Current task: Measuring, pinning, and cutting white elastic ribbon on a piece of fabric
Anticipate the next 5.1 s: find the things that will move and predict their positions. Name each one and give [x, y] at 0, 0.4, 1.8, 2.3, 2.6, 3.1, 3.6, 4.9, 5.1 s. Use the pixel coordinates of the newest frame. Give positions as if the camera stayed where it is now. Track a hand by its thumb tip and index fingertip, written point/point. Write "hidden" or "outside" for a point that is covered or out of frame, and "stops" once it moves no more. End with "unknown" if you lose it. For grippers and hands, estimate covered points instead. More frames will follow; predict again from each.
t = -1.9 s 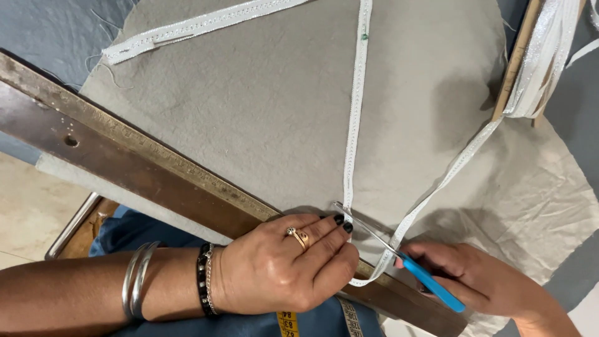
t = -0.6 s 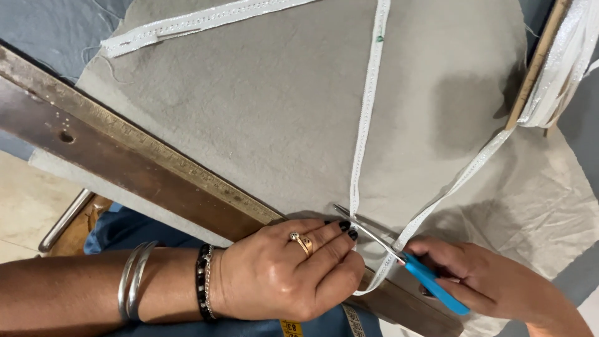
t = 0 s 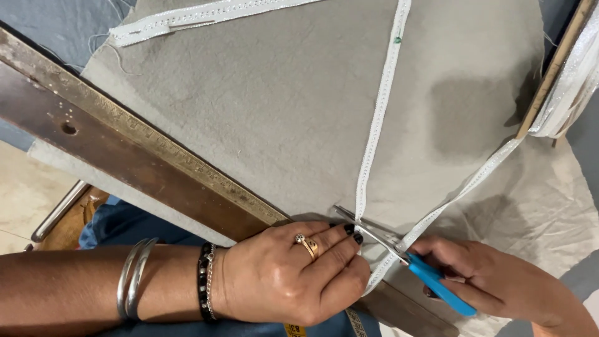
blue-handled scissors: [409, 261] [406, 259] [531, 258] [536, 257] stops
long white elastic ribbon: [421, 227] [420, 226] [425, 273] [463, 302] [451, 230] [438, 201] [438, 199] [443, 200] [444, 217]
left hand: [362, 262]/[351, 263] [363, 261]/[354, 263] outside [375, 313]/[414, 319] [377, 230]/[370, 225] [375, 198]/[365, 192] [378, 195]/[372, 191] [358, 220]/[350, 202] [362, 219]/[351, 202]
right hand: [446, 282]/[417, 246] [444, 279]/[433, 238] [531, 311]/[535, 286] [406, 291]/[399, 275] [416, 232]/[429, 221] [414, 202]/[425, 195] [412, 197]/[423, 190] [413, 196]/[422, 190] [412, 215]/[419, 209]

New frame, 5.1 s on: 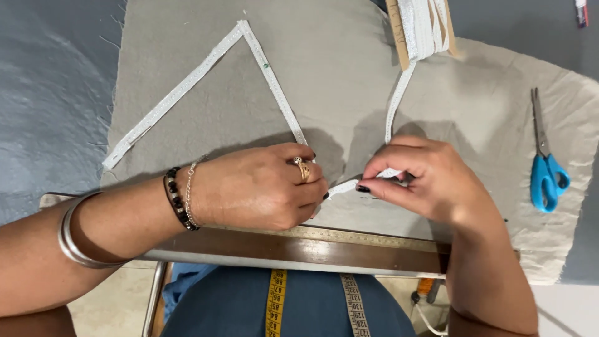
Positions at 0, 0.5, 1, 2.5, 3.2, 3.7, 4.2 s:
cardboard spool of white ribbon: [421, 25] [421, 25] [421, 25] [421, 25] [421, 25] [421, 25] outside
long white elastic ribbon: [382, 172] [377, 155] [376, 157] [380, 155] [458, 152] [589, 123] outside
left hand: [320, 206]/[306, 198] [322, 187]/[322, 186] [319, 198]/[330, 195] [326, 237]/[327, 208] [168, 271]/[163, 237] [247, 251]/[247, 236] [430, 42]/[432, 33]
right hand: [364, 184]/[364, 177] [358, 161]/[360, 157] [356, 166]/[357, 161] [356, 169]/[360, 159] [473, 134]/[478, 135] outside outside

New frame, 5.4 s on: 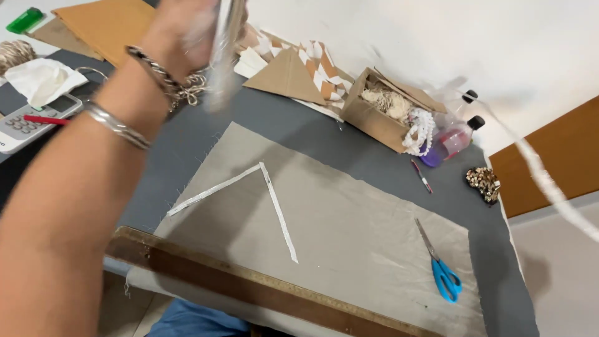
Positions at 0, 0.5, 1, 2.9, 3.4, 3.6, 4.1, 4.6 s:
long white elastic ribbon: hidden hidden [359, 221] [401, 210] [376, 193] [355, 177] [430, 176] [346, 219]

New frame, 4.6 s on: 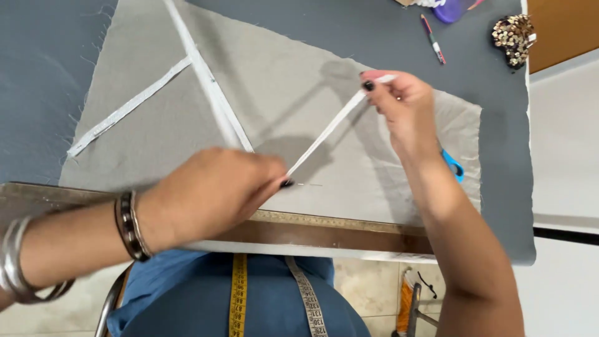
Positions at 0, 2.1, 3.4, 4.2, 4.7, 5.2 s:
long white elastic ribbon: [328, 131] hidden [330, 108] [322, 111] [322, 113] [315, 119]
left hand: [285, 182]/[264, 194] outside/[389, 17] [271, 181]/[280, 164] [254, 218]/[257, 205] [282, 235]/[265, 190] [280, 233]/[264, 190]

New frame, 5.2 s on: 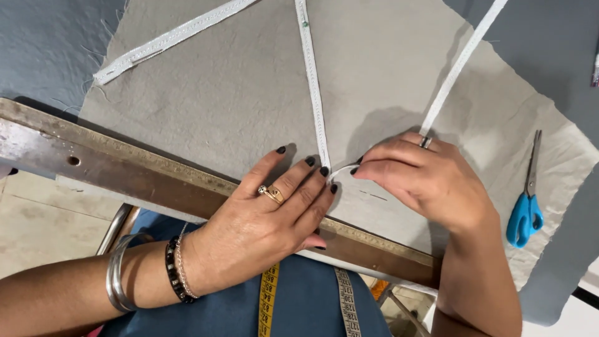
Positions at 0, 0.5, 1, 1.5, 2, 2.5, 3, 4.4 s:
long white elastic ribbon: [428, 124] [427, 120] [426, 123] [434, 133] [448, 114] [437, 125] [422, 136] [392, 151]
left hand: [331, 242]/[330, 189] [341, 246]/[330, 193] [348, 256]/[338, 188] [345, 258]/[348, 189] [347, 208]/[353, 199] [325, 199]/[327, 192] [319, 209]/[318, 177] [324, 238]/[339, 186]
right hand: [366, 173]/[360, 170] [363, 169]/[365, 167] [374, 175]/[386, 179] [366, 183]/[361, 178] [361, 195]/[360, 191] [360, 188]/[359, 185] [350, 193]/[345, 189] [352, 157]/[352, 143]

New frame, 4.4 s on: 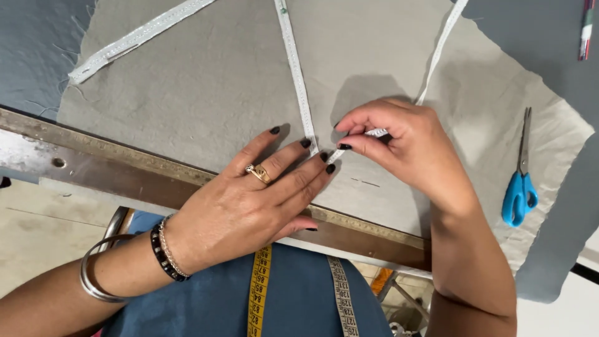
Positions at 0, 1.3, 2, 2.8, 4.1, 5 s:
long white elastic ribbon: [379, 133] [377, 135] [379, 139] [378, 140] [420, 119] [447, 88]
left hand: [316, 226]/[328, 171] [311, 221]/[331, 181] [311, 153]/[310, 162] [314, 159]/[305, 166] [321, 163]/[312, 167] [340, 149]/[343, 168]
right hand: [340, 142]/[339, 127] [343, 146]/[346, 124] [349, 146]/[352, 131] [346, 148]/[351, 135] [432, 118]/[427, 113] [457, 78]/[455, 76]

